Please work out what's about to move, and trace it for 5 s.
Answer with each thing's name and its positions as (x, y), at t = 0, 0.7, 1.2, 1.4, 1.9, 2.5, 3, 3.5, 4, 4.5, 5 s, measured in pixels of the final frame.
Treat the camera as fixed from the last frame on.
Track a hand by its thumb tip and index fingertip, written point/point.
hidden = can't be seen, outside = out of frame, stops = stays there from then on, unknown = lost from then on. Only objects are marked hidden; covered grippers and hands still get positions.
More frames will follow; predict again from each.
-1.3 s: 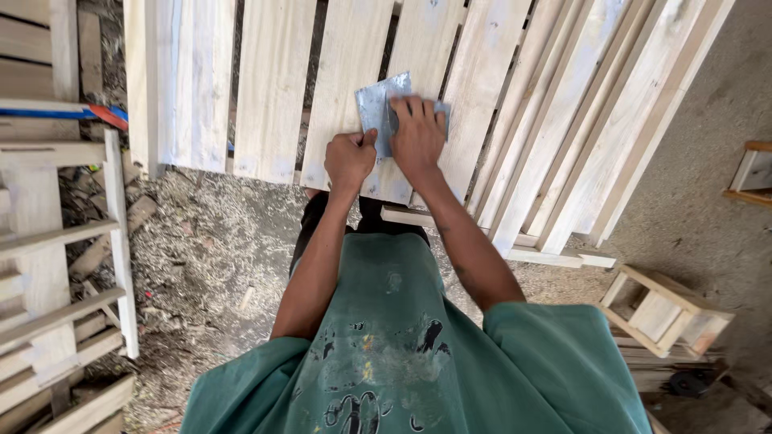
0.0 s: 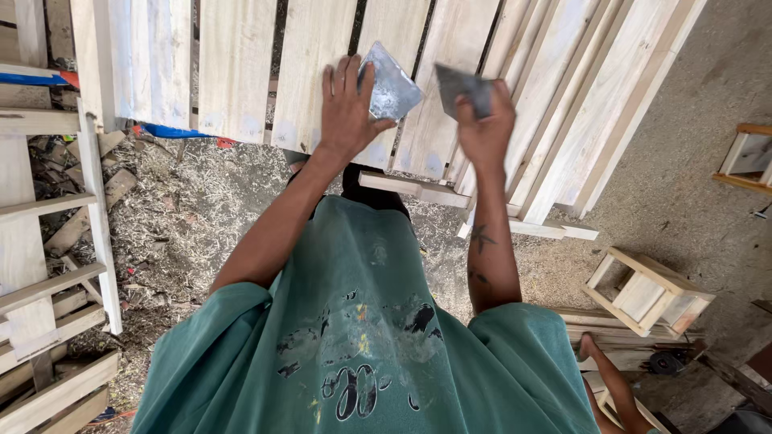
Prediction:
putty-stained metal scraper: (390, 84) (392, 78) (386, 80) (382, 83) (388, 77) (391, 46) (384, 78) (372, 73) (391, 85) (382, 57) (483, 357)
plain gray metal scraper: (467, 94) (423, 135) (430, 127) (426, 74) (452, 39) (469, 105) (428, 126) (416, 58) (445, 81) (469, 212) (495, 409)
left hand: (392, 127)/(369, 66) (361, 110)/(372, 90) (370, 118)/(373, 100) (370, 121)/(372, 103) (385, 102)/(373, 58) (378, 97)/(386, 84) (364, 123)/(368, 110) (360, 124)/(367, 110) (392, 112)/(364, 50) (369, 65)/(362, 47) (486, 356)/(489, 345)
right hand: (464, 101)/(463, 97) (409, 159)/(402, 124) (406, 126)/(402, 106) (416, 108)/(408, 86) (456, 61)/(453, 20) (468, 119)/(471, 92) (412, 130)/(403, 107) (402, 95)/(394, 70) (450, 86)/(461, 71) (464, 219)/(473, 213) (503, 422)/(502, 411)

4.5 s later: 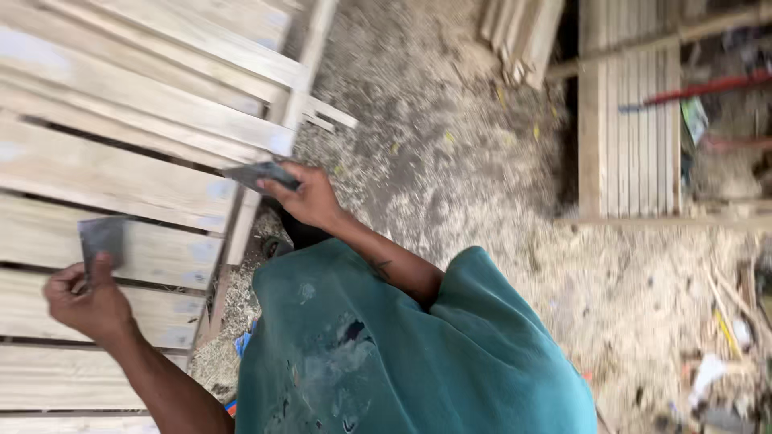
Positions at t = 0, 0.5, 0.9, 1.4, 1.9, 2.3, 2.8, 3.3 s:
putty-stained metal scraper: (103, 247) (411, 188) (548, 201) (608, 202) (608, 165) (625, 171) (563, 168) (499, 125)
plain gray metal scraper: (262, 176) (487, 171) (577, 186) (590, 222) (649, 211) (617, 219) (657, 254) (571, 231)
left hand: (110, 260)/(90, 268) (407, 187)/(399, 179) (544, 199)/(546, 191) (611, 191)/(617, 185) (605, 178)/(611, 180) (619, 201)/(622, 200) (560, 176)/(565, 177) (505, 116)/(496, 116)
right hand: (268, 183)/(266, 170) (498, 169)/(497, 158) (586, 178)/(589, 170) (598, 214)/(596, 210) (651, 223)/(655, 215) (628, 234)/(624, 223) (663, 258)/(662, 255) (583, 229)/(573, 222)

